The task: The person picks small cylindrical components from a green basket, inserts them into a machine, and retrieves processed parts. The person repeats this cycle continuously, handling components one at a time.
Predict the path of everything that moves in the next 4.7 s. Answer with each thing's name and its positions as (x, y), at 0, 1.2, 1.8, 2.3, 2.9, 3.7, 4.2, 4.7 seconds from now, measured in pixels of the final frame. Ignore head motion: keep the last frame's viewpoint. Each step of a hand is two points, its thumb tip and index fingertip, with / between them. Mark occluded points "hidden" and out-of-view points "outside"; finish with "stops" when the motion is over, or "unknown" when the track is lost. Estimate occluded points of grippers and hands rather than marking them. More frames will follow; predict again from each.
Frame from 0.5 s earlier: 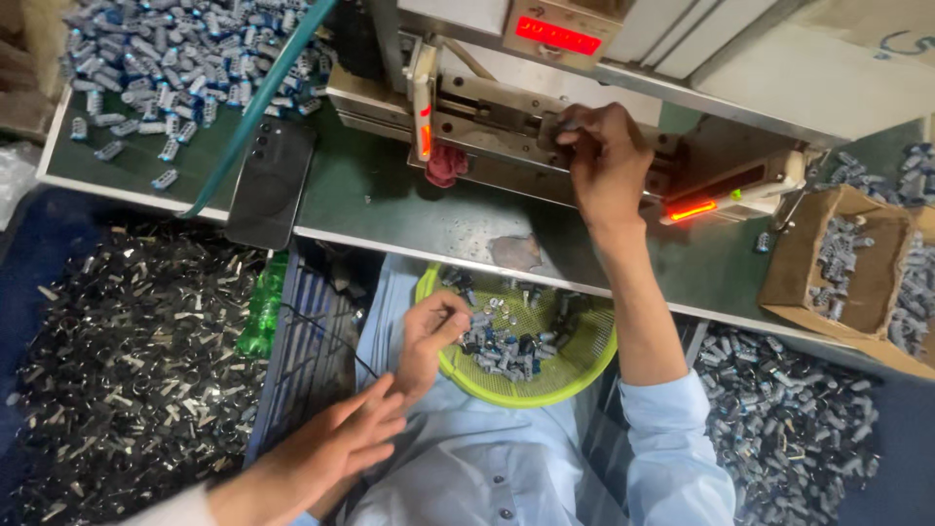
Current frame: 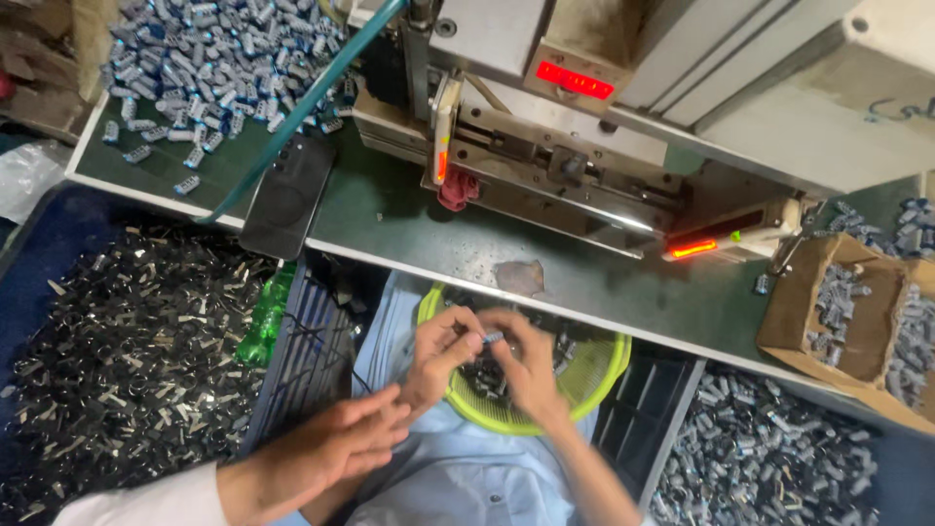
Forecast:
small grey-blue cylindrical component: (492, 336) (532, 328) hidden hidden hidden hidden hidden hidden
small grey-blue cylindrical component: hidden hidden hidden hidden hidden hidden (499, 333) (526, 354)
left hand: (470, 345)/(469, 329) (497, 284)/(500, 252) (175, 336)/(197, 314) (486, 350)/(496, 312) (497, 333)/(489, 299) (482, 335)/(493, 312) (516, 352)/(514, 329) (514, 357)/(513, 350)
right hand: (496, 340)/(491, 318) (527, 331)/(553, 323) (591, 171)/(585, 159) (580, 183)/(578, 174) (502, 351)/(497, 350) (509, 379)/(525, 351) (528, 357)/(529, 344) (526, 359)/(546, 356)

